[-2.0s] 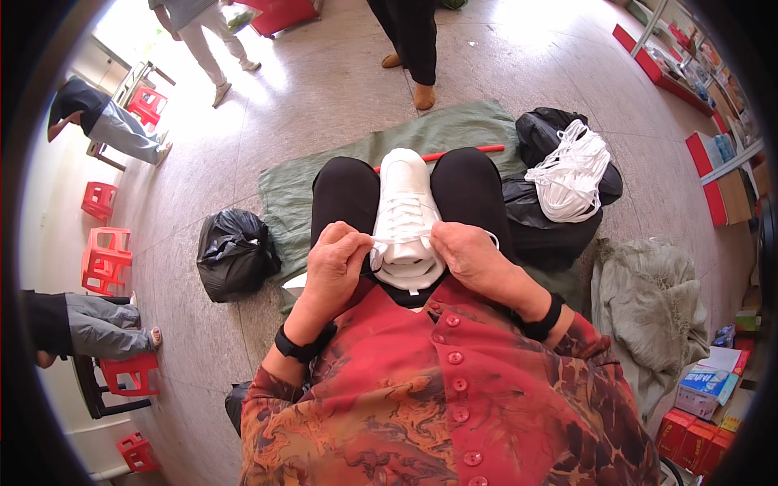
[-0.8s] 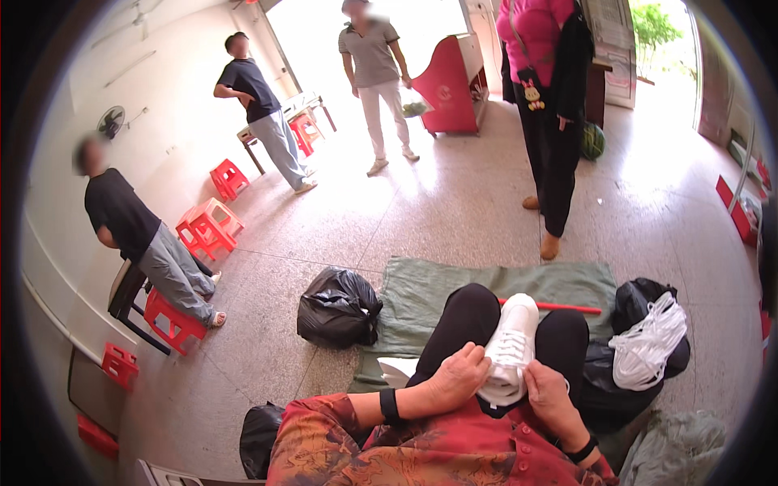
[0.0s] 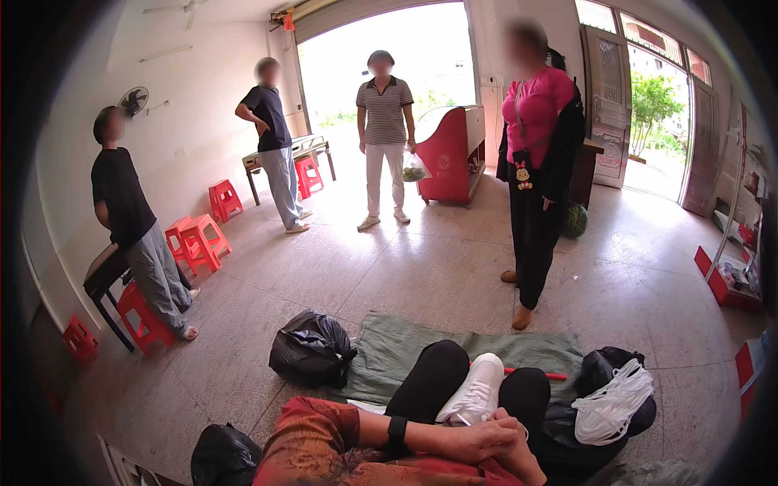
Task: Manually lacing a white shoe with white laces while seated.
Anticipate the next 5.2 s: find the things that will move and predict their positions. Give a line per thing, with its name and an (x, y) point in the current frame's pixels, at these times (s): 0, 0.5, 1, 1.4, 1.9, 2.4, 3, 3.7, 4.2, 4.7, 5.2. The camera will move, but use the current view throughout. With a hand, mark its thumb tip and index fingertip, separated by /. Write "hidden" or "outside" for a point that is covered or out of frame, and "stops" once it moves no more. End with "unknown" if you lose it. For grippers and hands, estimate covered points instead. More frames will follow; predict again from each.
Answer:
white shoe upper: (475, 392) (480, 392) (473, 393) (483, 397) (483, 398) (484, 403) (478, 395) (486, 379) (477, 390) (475, 396) (479, 397)
white shoelace: (475, 401) (476, 400) (472, 398) (489, 405) (487, 411) (491, 417) (487, 429) (468, 392) (470, 387) (470, 399) (477, 399)
left hand: (503, 447)/(504, 442) (478, 423)/(484, 423) (488, 469)/(485, 469) (458, 404)/(462, 391) (459, 407)/(450, 408) (449, 413)/(450, 410) (484, 415)/(486, 407) (502, 413)/(503, 405) (470, 430)/(489, 425) (475, 404)/(471, 418) (467, 417)/(473, 415)
right hand: (482, 430)/(488, 424) (488, 441)/(493, 417) (476, 447)/(474, 423) (467, 453)/(478, 454) (480, 444)/(484, 456) (504, 442)/(506, 462) (512, 449)/(518, 452) (404, 433)/(417, 438) (518, 350)/(513, 369) (478, 432)/(483, 436) (495, 400)/(489, 413)

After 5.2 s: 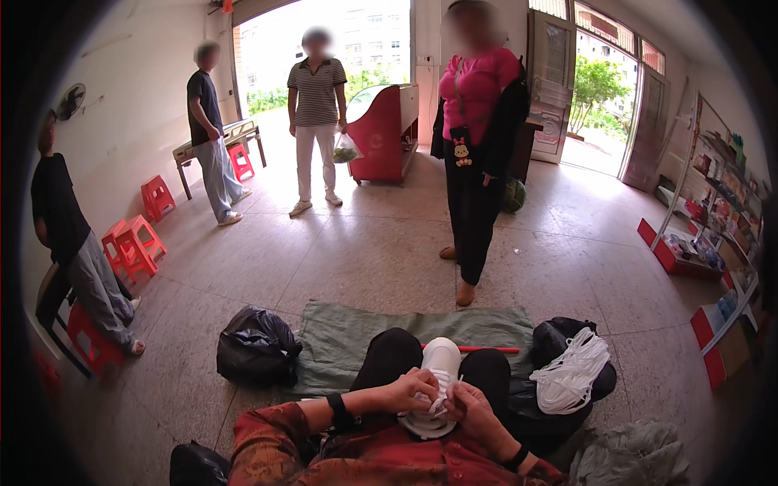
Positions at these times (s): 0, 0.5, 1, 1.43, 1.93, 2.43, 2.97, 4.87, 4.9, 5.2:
white shoelace: (438, 391) (436, 381) (418, 382) (418, 382) (418, 382) (418, 382) hidden hidden hidden hidden
white shoe upper: hidden hidden (326, 406) (327, 410) (332, 361) (370, 383) (389, 391) (429, 385) stops
left hand: (428, 405)/(433, 403) (433, 358)/(429, 359) (302, 388)/(302, 406) (309, 396)/(309, 402) (300, 328)/(298, 343) (341, 409)/(349, 399) (360, 418)/(366, 399) (411, 417)/(405, 377) (413, 416)/(406, 375) (424, 422)/(412, 384)
right hand: (454, 386)/(450, 400) (434, 403)/(429, 395) (444, 408)/(444, 418) (441, 430)/(444, 437) (348, 421)/(340, 407) (367, 420)/(355, 411) (428, 424)/(427, 423) (427, 407)/(450, 368) (428, 406)/(451, 370) (433, 406)/(452, 378)

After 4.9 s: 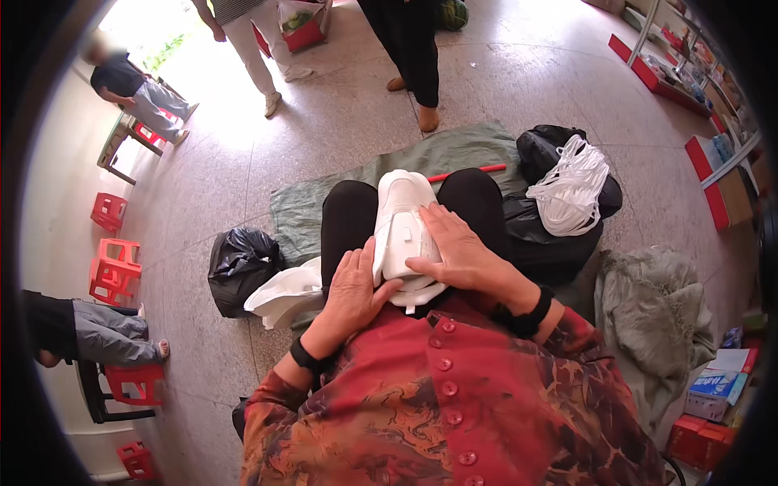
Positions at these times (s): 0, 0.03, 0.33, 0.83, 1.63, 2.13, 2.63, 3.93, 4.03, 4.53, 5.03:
white shoe upper: (405, 239) (407, 240) (415, 242) (413, 243) (420, 247) stops
white shoelace: hidden hidden hidden hidden (557, 204) (501, 219) (445, 229) (418, 224) (415, 224) (416, 217) (419, 229)
left hand: (398, 284)/(372, 238) (400, 282)/(374, 235) (417, 285)/(389, 242) (407, 284)/(386, 241) (363, 259)/(365, 254) (459, 249)/(458, 258) (282, 193)/(278, 201) (226, 241)/(230, 244) (223, 250)/(228, 253) (224, 236)/(230, 240) (245, 213)/(257, 224)
right hand: (412, 266)/(427, 209) (413, 265)/(429, 210) (421, 262)/(436, 218) (423, 278)/(440, 234) (557, 214)/(555, 211) (487, 267)/(474, 265) (568, 245)/(566, 249) (607, 209)/(605, 205) (604, 198)/(602, 201) (608, 204)/(608, 207) (614, 195)/(610, 193)

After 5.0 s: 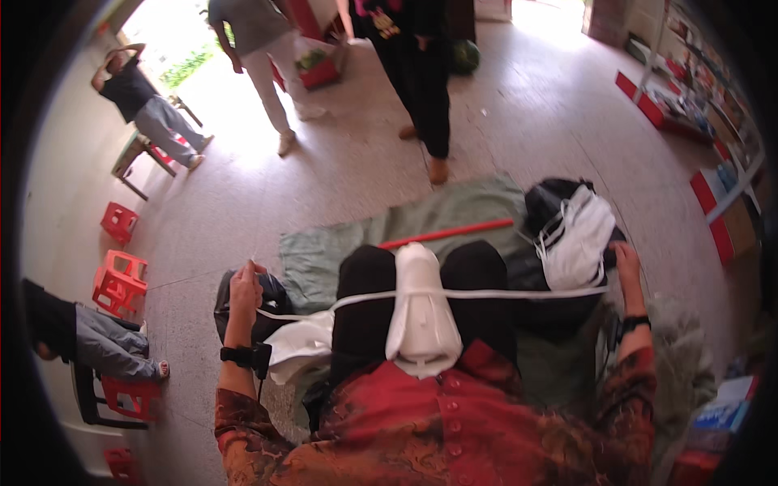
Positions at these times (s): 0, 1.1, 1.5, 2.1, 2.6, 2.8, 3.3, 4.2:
left hand: (253, 262)/(264, 273) (391, 296)/(396, 291) (393, 297)/(397, 294) (392, 302)/(398, 293) (398, 311)/(404, 300) (399, 307)/(405, 296) (410, 301)/(409, 295) (405, 299)/(408, 287)
right hand: (617, 250)/(613, 248) (450, 297)/(449, 293) (445, 295)/(444, 294) (441, 290)/(438, 288) (447, 290)/(448, 298) (446, 289)/(447, 292) (441, 304)/(440, 303) (412, 303)/(419, 293)

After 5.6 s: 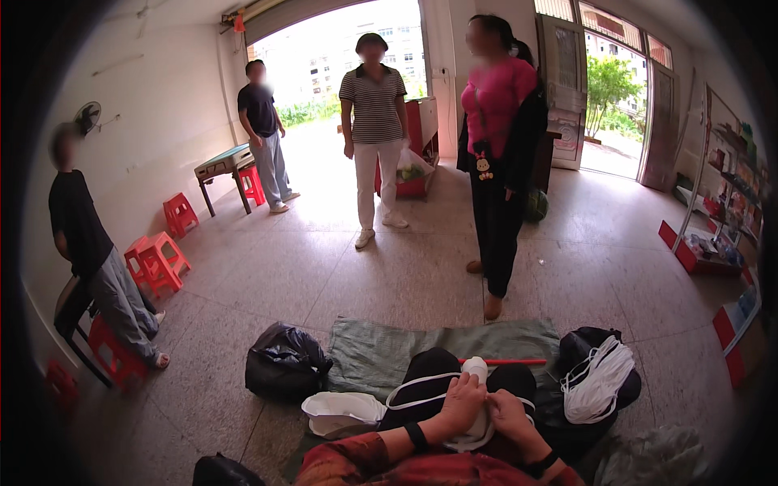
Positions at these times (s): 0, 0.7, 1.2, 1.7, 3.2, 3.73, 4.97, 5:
white shoelace: (432, 380) (444, 378) (430, 380) (416, 384) (576, 419) (555, 427) (570, 358) (569, 361)
left hand: (480, 399)/(477, 393) (472, 381)/(473, 387) (468, 376)/(471, 368) (467, 379)/(464, 375) (477, 390)/(482, 386) (480, 387)/(477, 386) (499, 407)/(507, 384) (502, 403)/(509, 381)
right hand: (488, 405)/(487, 402) (475, 396)/(475, 389) (466, 384)/(465, 382) (464, 386)/(463, 383) unknown

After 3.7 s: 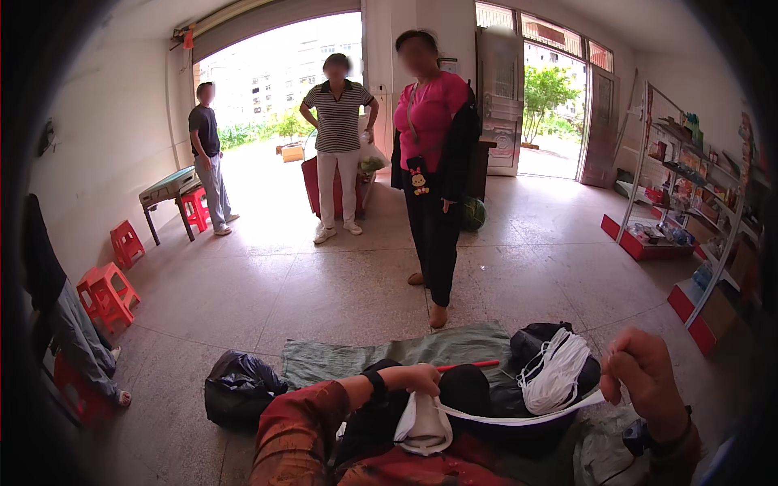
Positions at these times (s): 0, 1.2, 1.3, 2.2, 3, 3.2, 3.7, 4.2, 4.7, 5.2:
white shoelace: (514, 420) (517, 355) (517, 358) (428, 397) stops
left hand: (435, 394)/(432, 393) (455, 409)/(459, 386) (457, 405)/(461, 383) (384, 398)/(386, 404) (401, 397)/(402, 398) (405, 399)/(406, 397) (408, 399)/(408, 396) (415, 406)/(408, 400) (407, 413)/(411, 406) (417, 406)/(416, 406)

